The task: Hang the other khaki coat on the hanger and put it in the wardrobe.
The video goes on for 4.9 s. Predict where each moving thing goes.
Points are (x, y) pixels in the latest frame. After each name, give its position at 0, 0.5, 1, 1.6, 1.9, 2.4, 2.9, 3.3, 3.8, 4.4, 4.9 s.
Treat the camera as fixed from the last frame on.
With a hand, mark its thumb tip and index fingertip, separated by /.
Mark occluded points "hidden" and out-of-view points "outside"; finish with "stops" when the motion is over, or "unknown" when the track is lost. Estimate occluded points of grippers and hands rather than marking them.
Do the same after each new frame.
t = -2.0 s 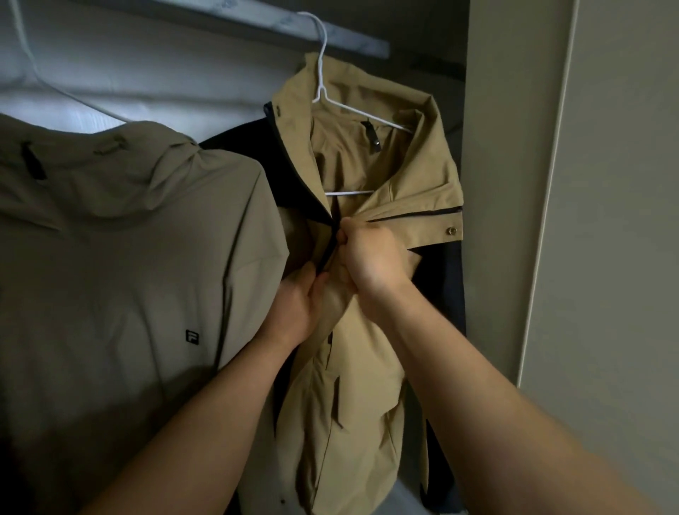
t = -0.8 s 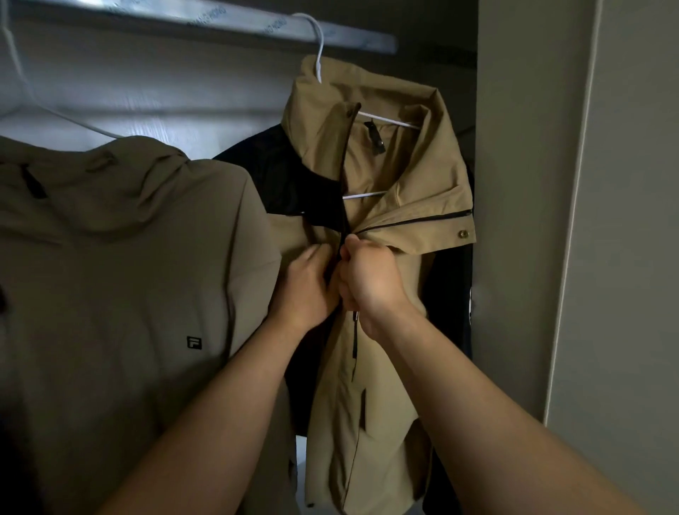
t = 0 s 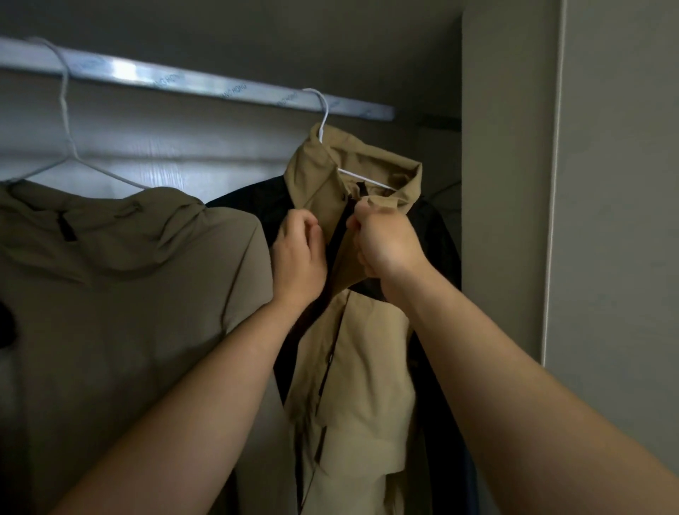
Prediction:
khaki and black coat: (361, 340) (363, 338) (364, 325) (354, 320) (346, 320) (350, 323) (348, 324) (351, 323) (350, 323) (350, 333) (350, 320)
left hand: (315, 226)/(313, 227) (351, 211)/(348, 175) (347, 216)/(340, 195) (318, 209)/(336, 183) (318, 212)/(329, 186) (326, 200)/(319, 182) (328, 199)/(330, 179) (333, 198)/(335, 198) (332, 198)/(333, 201) (326, 270)/(307, 252) (294, 408)/(285, 414)
right hand: (358, 208)/(345, 225) (364, 211)/(394, 204) (368, 206)/(353, 199) (341, 199)/(333, 189) (331, 199)/(329, 189) (332, 196)/(337, 188) (351, 207)/(359, 187) (357, 201)/(356, 194) (357, 203)/(357, 199) (365, 253)/(371, 243) (350, 457)/(347, 450)

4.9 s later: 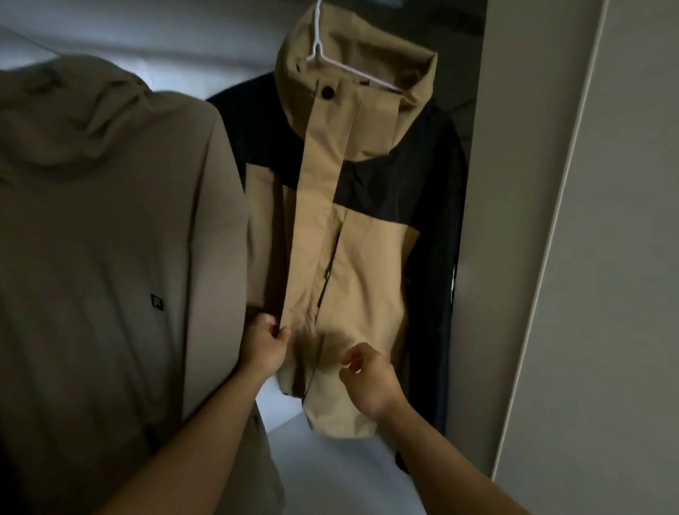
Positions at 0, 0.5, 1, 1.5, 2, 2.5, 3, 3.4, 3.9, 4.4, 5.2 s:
khaki and black coat: (345, 244) (343, 264) (364, 292) (368, 278) (363, 274) (363, 273) (360, 274) (358, 275) (357, 267) (381, 284) (362, 255)
left hand: (289, 328)/(280, 332) (293, 402)/(288, 407) (345, 398)/(346, 396) (342, 404)/(345, 372) (355, 412)/(330, 392) (336, 432)/(326, 397) (337, 433)/(325, 397) (334, 432)/(320, 396) (321, 420)/(319, 397) (373, 210)/(344, 167) (438, 56)/(402, 47)
right hand: (344, 368)/(342, 362) (310, 462)/(308, 467) (345, 458)/(333, 454) (338, 471)/(338, 459) (333, 462)/(338, 448) (325, 461)/(331, 447) (319, 468)/(329, 453) (316, 469)/(317, 453) (326, 474)/(326, 502) (431, 227)/(431, 214) (438, 128)/(450, 106)

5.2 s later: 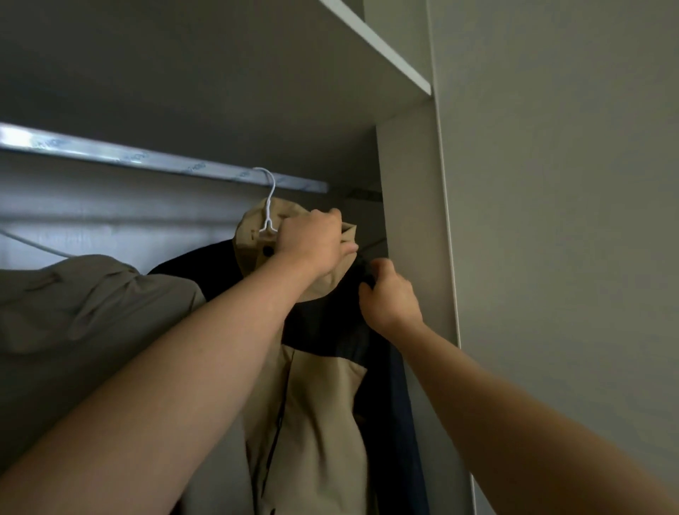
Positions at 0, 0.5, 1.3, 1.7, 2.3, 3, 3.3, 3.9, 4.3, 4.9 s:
khaki and black coat: (318, 388) (303, 371) (306, 340) (306, 341) (312, 343) (291, 346) (299, 345) (297, 353) (300, 361) (300, 368)
left hand: (357, 239)/(332, 233) (266, 214)/(238, 207) (249, 222)/(248, 228) (249, 222)/(252, 231) (239, 196)/(250, 226) (236, 248)/(242, 246) (231, 249)/(234, 249) (201, 263)/(213, 270) (189, 277)/(202, 271) (182, 280)/(185, 271)
right hand: (365, 281)/(370, 264) (365, 222)/(351, 243) (325, 238)/(332, 238) (344, 210)/(347, 221) (350, 187)/(348, 192) (311, 242)/(308, 244) (316, 241)/(317, 240) (320, 230)/(331, 243) (333, 251)/(341, 240) (399, 283)/(388, 260)

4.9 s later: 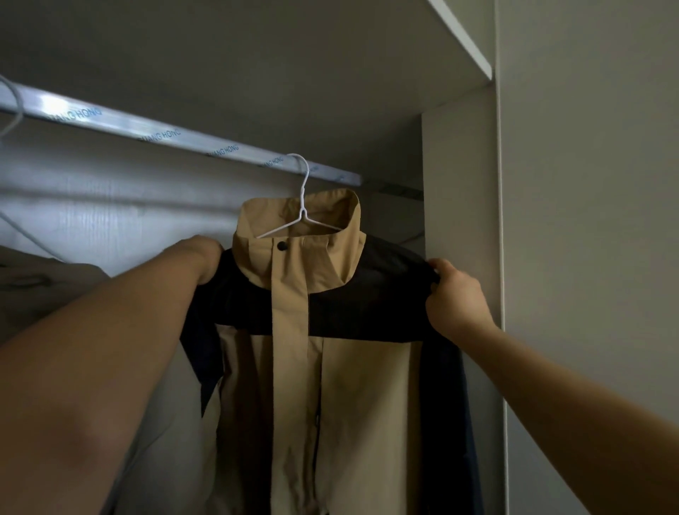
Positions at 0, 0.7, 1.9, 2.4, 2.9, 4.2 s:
khaki and black coat: (324, 372) (327, 362) (315, 359) (315, 365) (331, 358) (313, 350)
left hand: (206, 268)/(209, 259) (202, 269)/(206, 256) (192, 257)/(200, 252) (186, 261)/(193, 253) (194, 279)/(197, 280) (246, 211)/(250, 221)
right hand: (439, 288)/(427, 262) (439, 275)/(418, 271) (400, 241)/(396, 257) (418, 291)/(419, 275) (432, 247)/(422, 255) (364, 191)/(360, 210)

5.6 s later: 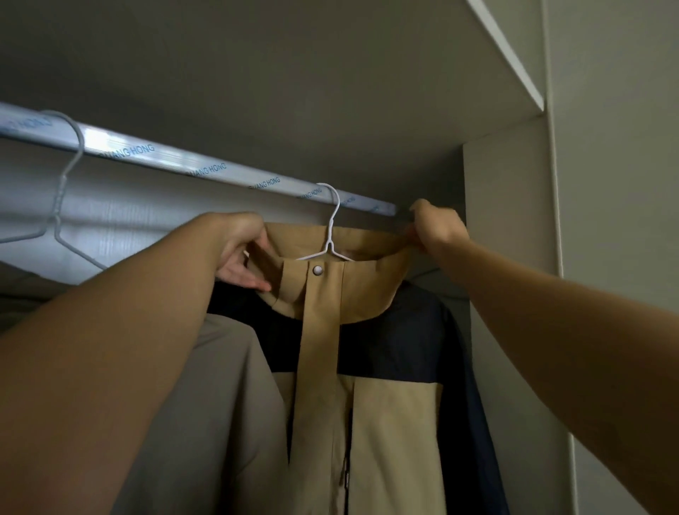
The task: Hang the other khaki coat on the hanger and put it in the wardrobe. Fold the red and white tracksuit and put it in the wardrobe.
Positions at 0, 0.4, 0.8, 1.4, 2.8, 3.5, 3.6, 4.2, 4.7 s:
khaki and black coat: (355, 393) (347, 393) (377, 404) (379, 437) (496, 153) hidden hidden hidden hidden
white wire hanger: (330, 245) (330, 245) (335, 202) (279, 197) hidden hidden hidden hidden hidden
left hand: (267, 254)/(269, 273) (254, 218)/(256, 272) (330, 212)/(316, 219) (281, 239)/(273, 235) outside unknown
right hand: (414, 206)/(411, 230) (419, 245)/(401, 272) (386, 279)/(394, 304) (325, 281)/(341, 307) outside unknown

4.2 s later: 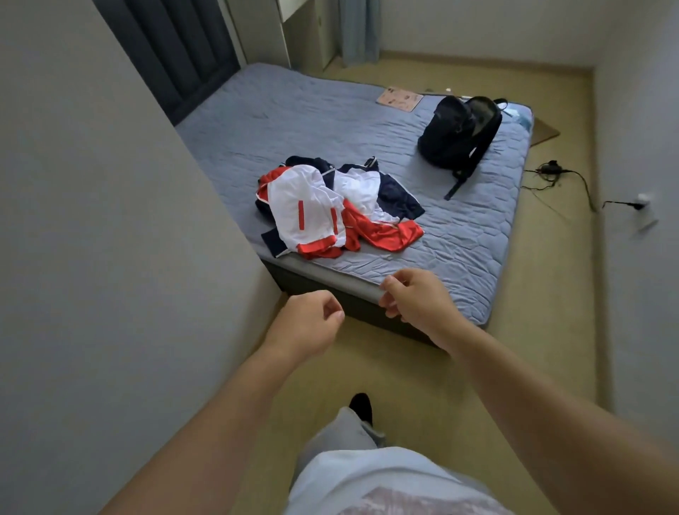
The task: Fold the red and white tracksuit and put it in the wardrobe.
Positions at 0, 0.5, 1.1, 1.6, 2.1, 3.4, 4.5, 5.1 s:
red and white tracksuit jacket: (316, 212) (316, 212) (316, 212) (316, 212) (311, 198) (410, 123) (423, 78) (461, 82)
left hand: (341, 311)/(341, 315) (319, 219)/(321, 223) (306, 231)/(308, 231) (296, 251)/(303, 250) (302, 197)/(306, 191) outside outside outside
right hand: (385, 277)/(379, 289) (365, 210)/(361, 217) (339, 214)/(332, 217) (334, 232)/(333, 238) (331, 199)/(331, 206) (411, 20)/(415, 27) (504, 33)/(502, 34) outside

